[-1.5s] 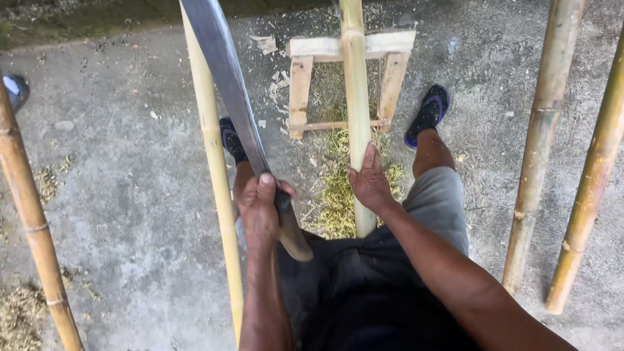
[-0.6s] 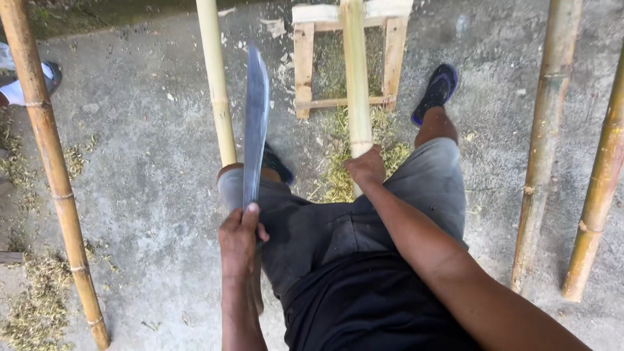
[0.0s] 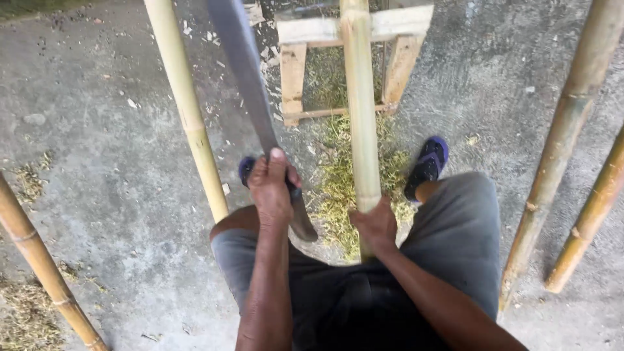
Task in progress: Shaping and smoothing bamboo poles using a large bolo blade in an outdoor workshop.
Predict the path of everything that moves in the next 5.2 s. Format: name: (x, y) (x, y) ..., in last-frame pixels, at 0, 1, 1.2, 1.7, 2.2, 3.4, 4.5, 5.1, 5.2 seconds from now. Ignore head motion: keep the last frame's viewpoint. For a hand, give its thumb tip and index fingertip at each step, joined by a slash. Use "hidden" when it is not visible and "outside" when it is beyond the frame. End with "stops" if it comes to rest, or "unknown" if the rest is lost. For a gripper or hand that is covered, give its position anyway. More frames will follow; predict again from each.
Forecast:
large bolo knife with wooden handle: (257, 107) (333, 59) (332, 46) (347, 77) (344, 76) (348, 69) (360, 96) (360, 95) (365, 117)
left hand: (273, 149)/(281, 163) (311, 82)/(304, 103) (316, 66)/(302, 83) (328, 94)/(315, 106) (321, 94)/(312, 110) (330, 87)/(316, 99) (337, 110)/(321, 116) (341, 107)/(323, 114) (345, 132)/(326, 139)
right hand: (350, 211)/(376, 195) (349, 210)/(364, 188) (354, 207)/(376, 184) stops

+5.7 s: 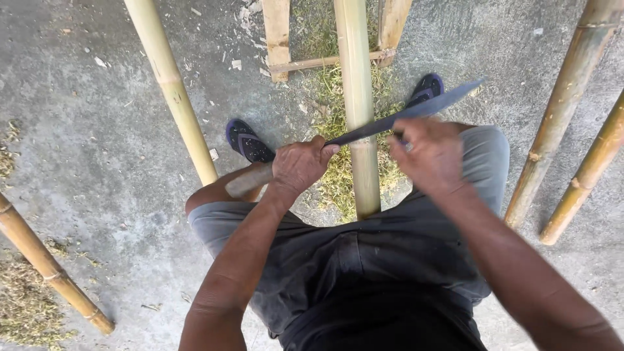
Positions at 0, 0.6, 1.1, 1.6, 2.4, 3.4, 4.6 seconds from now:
large bolo knife with wooden handle: (363, 132) (328, 8) (358, 123) (337, 113) (331, 46) (370, 154) (323, 87)
left hand: (338, 145)/(318, 148) (317, 16)/(293, 32) (334, 135)/(313, 145) (303, 128)/(281, 137) (288, 75)/(274, 87) (355, 210)/(337, 207) (346, 202)/(344, 185)
right hand: (384, 143)/(394, 126) (397, 29)/(403, 18) (399, 119)/(402, 99) (396, 111)/(394, 84) (381, 35)/(377, 13) (452, 131)/(487, 98) (503, 192)/(510, 187)

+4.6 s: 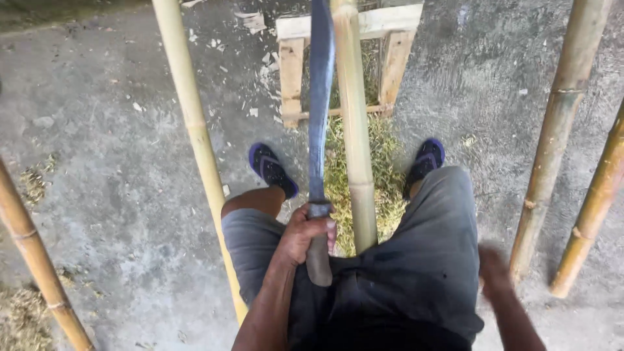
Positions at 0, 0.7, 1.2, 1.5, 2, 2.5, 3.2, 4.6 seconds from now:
large bolo knife with wooden handle: (318, 132) (319, 86) (308, 89) (313, 100) (310, 108) (308, 59) (316, 51) (317, 37)
left hand: (336, 229)/(335, 216) (334, 176)/(336, 166) (324, 176)/(326, 165) (327, 193)/(326, 182) (331, 192)/(326, 189) (272, 110)/(263, 101) (255, 57)/(251, 54) (265, 68)/(260, 70)
right hand: (487, 235)/(494, 231) (478, 217)/(481, 214) (500, 254)/(499, 247) (503, 237)/(501, 230) (510, 242)/(507, 234) (390, 40)/(406, 0) (379, 28)/(391, 0) (379, 25)/outside

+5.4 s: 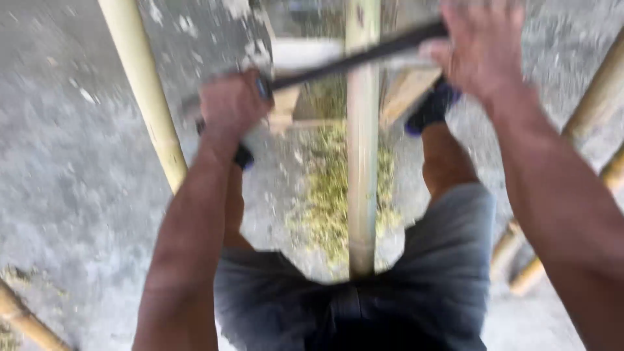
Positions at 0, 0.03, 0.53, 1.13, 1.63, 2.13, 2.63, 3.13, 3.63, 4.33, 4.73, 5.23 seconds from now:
large bolo knife with wooden handle: (336, 67) (336, 61) (335, 57) (333, 61) (310, 70) (314, 67) (320, 67) (321, 64) (315, 78) (330, 80) (330, 69) (335, 65)
pale scraped bamboo pole: (363, 171) (363, 171) (363, 171) (363, 171) (354, 161) (353, 162) (351, 159) (352, 164) (355, 171) (364, 166) stops
left hand: (265, 107)/(257, 101) (267, 106)/(256, 99) (264, 89)/(257, 75) (264, 99)/(260, 87) (270, 115)/(263, 107) (276, 112)/(267, 104) (280, 117)/(271, 106) (282, 112)/(272, 107) (272, 124)/(266, 116) (267, 125)/(252, 116) (264, 105)/(251, 103) (267, 87)/(254, 83)
right hand: (425, 50)/(448, 9) (421, 57)/(446, 15) (417, 47)/outside (400, 82)/(463, 32) (339, 203)/(360, 185) (336, 199)/(361, 180) (334, 194)/(356, 173) (336, 194)/(356, 175) (340, 201)/(361, 183) (408, 62)/(436, 12) (408, 53)/(424, 15) (419, 43)/(430, 5)

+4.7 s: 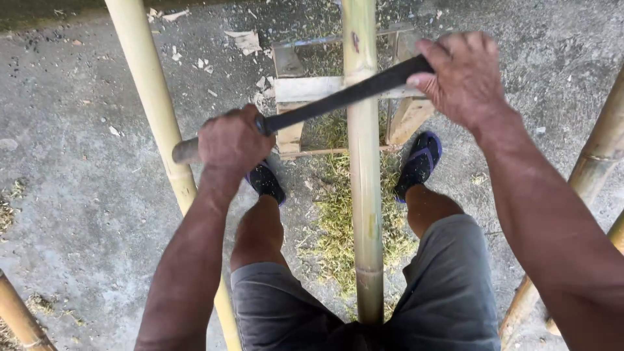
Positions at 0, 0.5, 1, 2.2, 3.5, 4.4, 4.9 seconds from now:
large bolo knife with wooden handle: (330, 103) (334, 100) (334, 99) (327, 83) (324, 108) (320, 47) (316, 70)
left hand: (266, 138)/(254, 136) (269, 121)/(256, 117) (268, 118)/(258, 118) (267, 119)/(260, 115) (263, 128)/(254, 123) (251, 88)/(246, 70) (256, 95)/(246, 80)
right hand: (405, 88)/(420, 51) (415, 79)/(425, 43) (417, 86)/(430, 43) (395, 45)/outside (414, 92)/(420, 63) (408, 44)/(412, 43) (406, 44)/(411, 45)

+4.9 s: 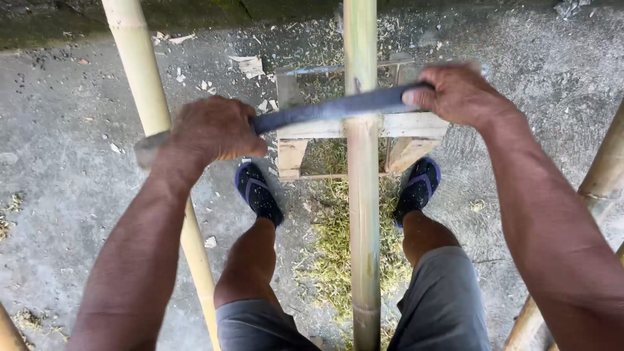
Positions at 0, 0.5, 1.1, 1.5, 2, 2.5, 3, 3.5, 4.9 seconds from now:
large bolo knife with wooden handle: (317, 111) (317, 107) (319, 91) (325, 102) (325, 100) (326, 128) (327, 119) (328, 121) (360, 332)
left hand: (256, 136)/(247, 119) (259, 134)/(250, 117) (261, 141)/(254, 124) (268, 156)/(263, 138) (269, 157)/(264, 145) (265, 154)/(260, 141) (270, 161)/(267, 146) (285, 171)/(275, 161) outside
right hand: (407, 89)/(413, 88) (408, 89)/(420, 93) (411, 86)/(424, 87) (412, 87)/(418, 87) (414, 92)/(423, 90) (411, 93)/(418, 99) (414, 87)/(423, 91) (402, 77)/(411, 76) (405, 279)/(391, 266)

